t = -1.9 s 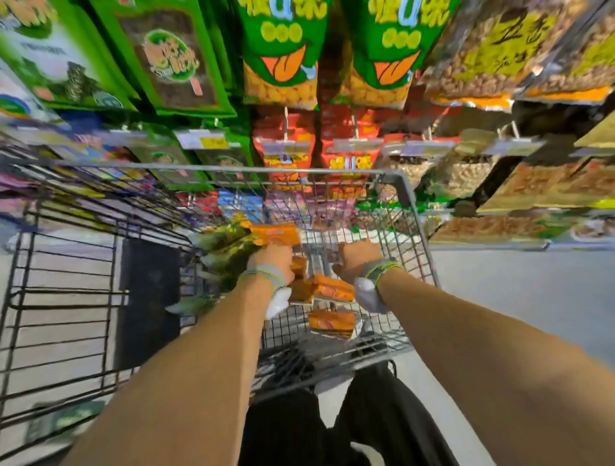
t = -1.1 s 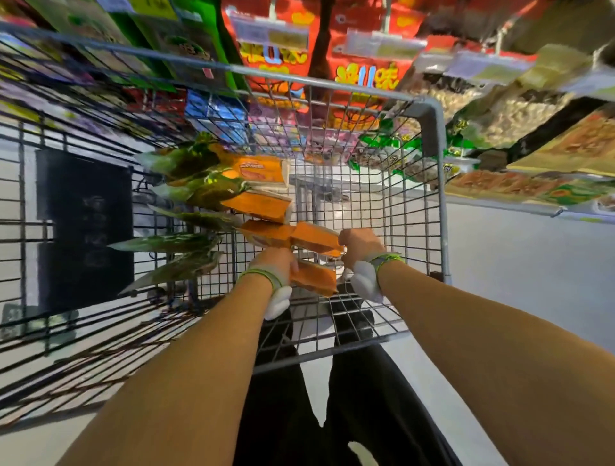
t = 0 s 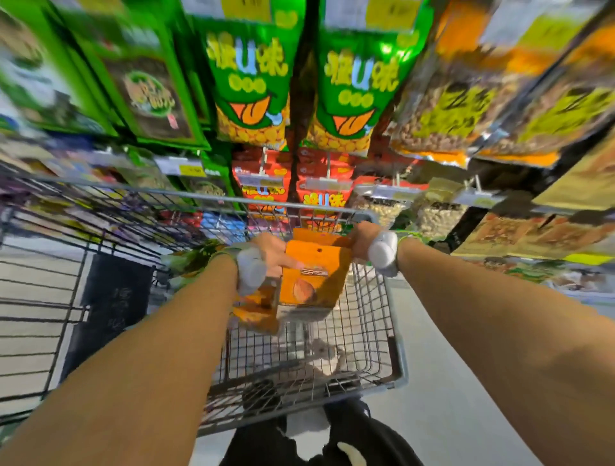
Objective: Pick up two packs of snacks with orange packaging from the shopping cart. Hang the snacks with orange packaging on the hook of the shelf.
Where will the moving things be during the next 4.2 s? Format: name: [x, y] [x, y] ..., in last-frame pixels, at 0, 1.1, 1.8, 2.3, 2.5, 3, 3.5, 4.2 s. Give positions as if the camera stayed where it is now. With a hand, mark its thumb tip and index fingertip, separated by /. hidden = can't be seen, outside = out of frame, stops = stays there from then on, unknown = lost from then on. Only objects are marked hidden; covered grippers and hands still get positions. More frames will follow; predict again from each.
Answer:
orange almond snack pack: [311, 280] [246, 26] hidden hidden hidden hidden hidden hidden
orange almond snack pack: [325, 237] [359, 76] outside hidden hidden hidden hidden hidden
left hand: [301, 262]/[288, 262] outside unknown
right hand: [348, 245]/[345, 243] [382, 12]/[385, 27] outside unknown

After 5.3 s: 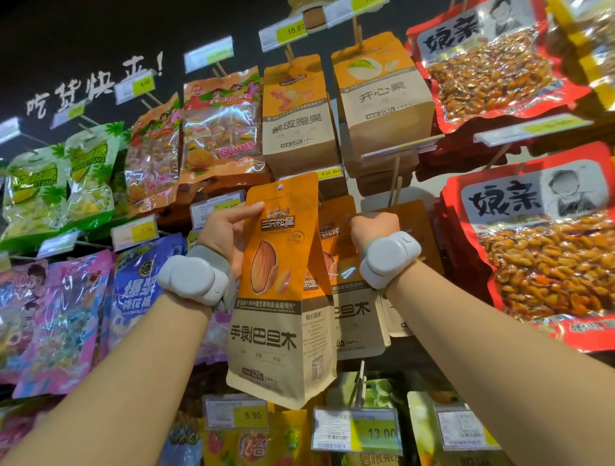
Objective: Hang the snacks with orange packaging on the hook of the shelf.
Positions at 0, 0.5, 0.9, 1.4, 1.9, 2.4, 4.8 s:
orange almond snack pack: [282, 291] [295, 295] [307, 298] [322, 301] [324, 316] [354, 294] [336, 277]

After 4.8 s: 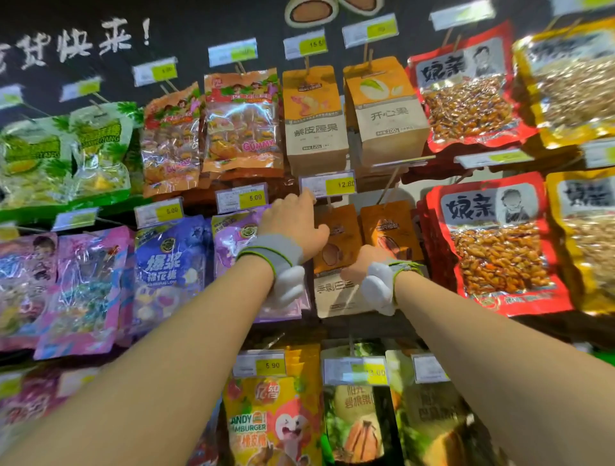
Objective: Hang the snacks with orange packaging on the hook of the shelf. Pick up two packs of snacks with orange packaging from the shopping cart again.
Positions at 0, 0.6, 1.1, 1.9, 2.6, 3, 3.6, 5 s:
left hand: [322, 223]/[310, 198] [295, 314]/[285, 307] [288, 424]/[279, 417] outside outside outside outside outside
right hand: [344, 270]/[354, 277] [330, 339]/[343, 331] [348, 451]/[362, 445] outside outside outside unknown

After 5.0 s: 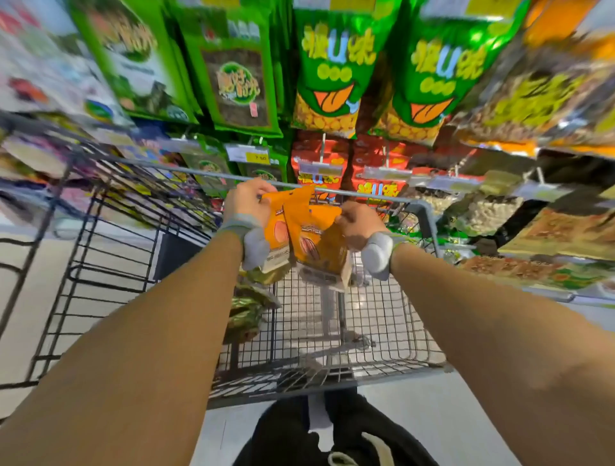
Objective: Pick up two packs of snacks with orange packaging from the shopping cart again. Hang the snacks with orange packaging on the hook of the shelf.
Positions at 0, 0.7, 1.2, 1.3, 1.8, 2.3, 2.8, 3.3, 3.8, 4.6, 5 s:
orange almond snack pack: [276, 231] [251, 155] [228, 74] [221, 53] outside outside hidden hidden hidden hidden hidden
orange pecan snack pack: [319, 240] [327, 170] [327, 103] [329, 82] outside outside hidden hidden hidden hidden hidden
left hand: [263, 193]/[272, 189] [211, 67]/[226, 64] outside outside outside unknown
right hand: [338, 215]/[337, 208] [352, 109]/[365, 119] outside outside outside unknown

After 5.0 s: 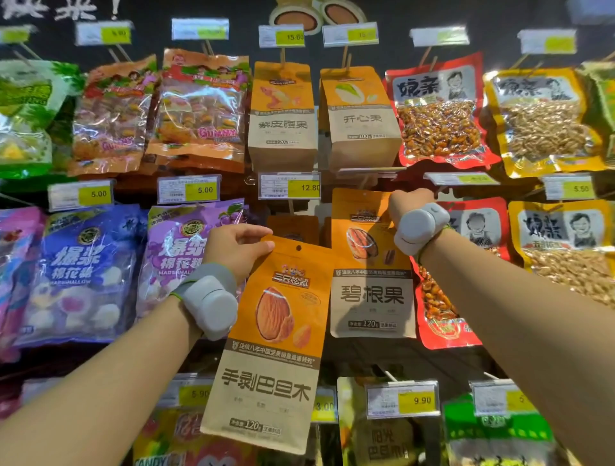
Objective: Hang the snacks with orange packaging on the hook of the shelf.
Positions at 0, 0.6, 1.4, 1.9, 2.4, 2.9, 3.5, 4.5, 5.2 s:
orange almond snack pack: [272, 343] [272, 347] [294, 338] [284, 337] [304, 328] [309, 288] [308, 273] [297, 269] [297, 273]
orange pecan snack pack: [373, 263] [357, 269] [360, 268] [358, 256] stops
left hand: [271, 245]/[274, 231] [270, 246]/[274, 233] [280, 246]/[282, 231] [248, 248]/[241, 231] [238, 257]/[241, 256] [246, 187]/[250, 188] [240, 173]/[248, 173] [245, 171]/[251, 172] [249, 184]/[253, 187]
right hand: [399, 204]/[402, 207] [373, 223]/[374, 223] [335, 254]/[339, 265] [305, 340]/[291, 344] [327, 387]/[308, 376] [318, 319]/[314, 313] [315, 307]/[309, 303] [295, 281]/[299, 289] [301, 280]/[307, 297]

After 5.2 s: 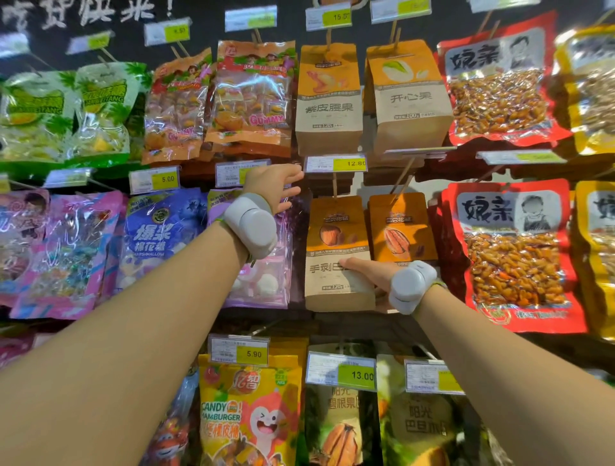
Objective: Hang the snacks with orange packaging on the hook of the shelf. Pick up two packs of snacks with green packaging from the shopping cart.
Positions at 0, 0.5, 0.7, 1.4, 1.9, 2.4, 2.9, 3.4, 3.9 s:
left hand: [298, 168]/[300, 171] [292, 215]/[297, 211] [284, 249]/[283, 251] [253, 355]/[245, 362] outside outside outside outside unknown
right hand: [344, 259]/[350, 274] [360, 283]/[368, 286] [353, 310]/[366, 318] [343, 390]/[358, 398] outside outside outside outside unknown

